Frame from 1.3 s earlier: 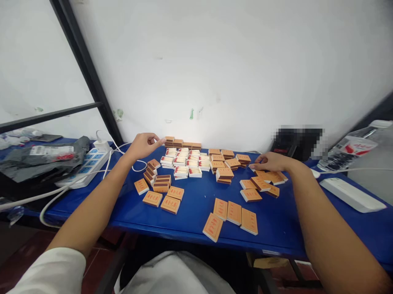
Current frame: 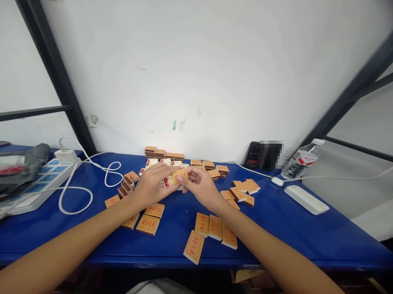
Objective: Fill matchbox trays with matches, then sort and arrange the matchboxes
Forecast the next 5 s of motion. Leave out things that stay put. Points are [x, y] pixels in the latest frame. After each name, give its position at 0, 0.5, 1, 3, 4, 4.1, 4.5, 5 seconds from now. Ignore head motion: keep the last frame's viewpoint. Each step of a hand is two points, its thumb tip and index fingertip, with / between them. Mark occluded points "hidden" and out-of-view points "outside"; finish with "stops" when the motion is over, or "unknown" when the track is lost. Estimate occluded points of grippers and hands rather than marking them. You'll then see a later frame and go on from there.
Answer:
orange matchbox sleeve: [181, 174] [186, 169] [198, 160] [194, 164] stops
white matchbox tray with matches: [174, 176] [166, 170] [149, 155] [152, 161] stops
orange matchbox sleeve: [243, 185] [243, 185] [243, 185] [242, 184] [186, 178] [185, 178] [182, 171] [185, 172]
left hand: [179, 180]/[185, 166] [176, 175]/[174, 164] [149, 157]/[148, 152] [153, 157]/[155, 152] [183, 186]/[185, 171] [183, 186]/[184, 172] [181, 179]/[180, 167] [180, 180]/[180, 167]
right hand: [177, 178]/[181, 178] [187, 165]/[189, 171] [199, 157]/[203, 163] [234, 187]/[243, 183] [186, 185]/[184, 172] [185, 187]/[183, 173] [187, 172]/[190, 171] [188, 169]/[191, 174]

